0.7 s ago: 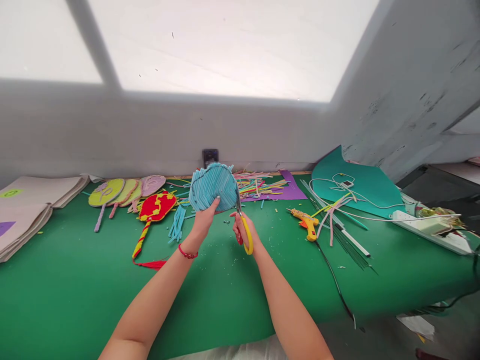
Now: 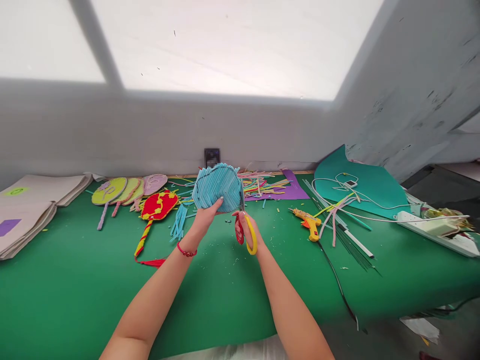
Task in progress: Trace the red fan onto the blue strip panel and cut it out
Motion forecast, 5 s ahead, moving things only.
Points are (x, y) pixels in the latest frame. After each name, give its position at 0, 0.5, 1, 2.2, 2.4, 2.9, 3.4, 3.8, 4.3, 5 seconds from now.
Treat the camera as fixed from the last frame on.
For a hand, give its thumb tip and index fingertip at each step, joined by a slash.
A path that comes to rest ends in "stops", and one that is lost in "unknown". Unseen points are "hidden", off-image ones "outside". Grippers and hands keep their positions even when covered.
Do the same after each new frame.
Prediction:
light blue strip panel: (218, 188) (218, 189) (217, 188) (222, 191) (223, 192) (220, 191) (223, 192) (225, 193) stops
right hand: (240, 212)/(233, 217) (238, 212)/(235, 220) (241, 212)/(233, 216) (241, 211)/(239, 220) (240, 212)/(238, 220) (240, 211)/(237, 220) (244, 211)/(240, 220) stops

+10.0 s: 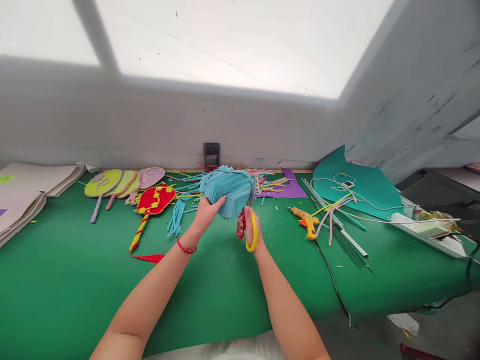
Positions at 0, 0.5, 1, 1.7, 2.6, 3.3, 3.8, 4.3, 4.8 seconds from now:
left hand: (227, 196)/(222, 185) (225, 193)/(222, 187) (226, 195)/(223, 188) (225, 194)/(222, 186) stops

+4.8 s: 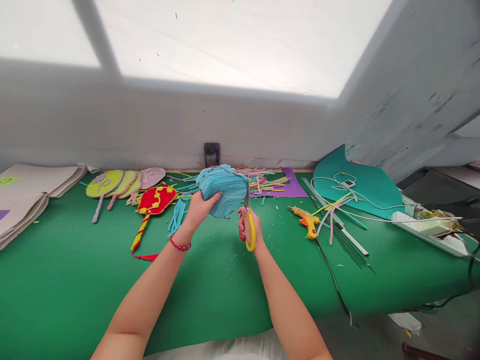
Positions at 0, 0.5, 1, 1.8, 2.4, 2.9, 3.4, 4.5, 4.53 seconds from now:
light blue strip panel: (223, 190) (221, 190) (219, 190) (218, 190) (215, 189) stops
left hand: (222, 192)/(218, 189) (219, 189)/(216, 188) (217, 190)/(213, 189) (214, 189)/(211, 188) (211, 186)/(209, 186) stops
right hand: (241, 206)/(239, 214) (242, 208)/(234, 211) (239, 208)/(234, 211) (237, 209)/(237, 216) (236, 211)/(230, 209) (234, 211)/(233, 214) (234, 213)/(229, 213) (231, 213)/(233, 218) (231, 213)/(233, 218)

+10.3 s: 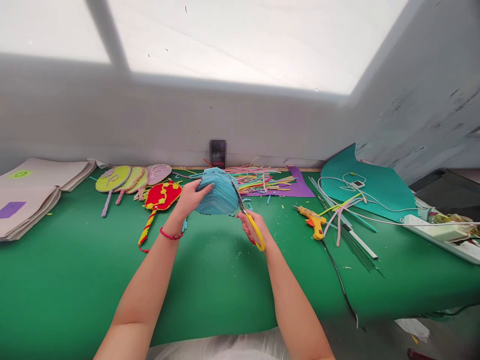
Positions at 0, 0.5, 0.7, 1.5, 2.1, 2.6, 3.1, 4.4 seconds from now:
light blue strip panel: (217, 191) (217, 191) (218, 194) (220, 195) (222, 196) (222, 197) (223, 196) (225, 200)
left hand: (215, 185)/(214, 185) (214, 183)/(214, 183) (216, 186)/(216, 185) (218, 188)/(218, 187) (219, 188)/(220, 187) (221, 188)/(220, 187) (221, 188)/(221, 189) (225, 192)/(224, 192)

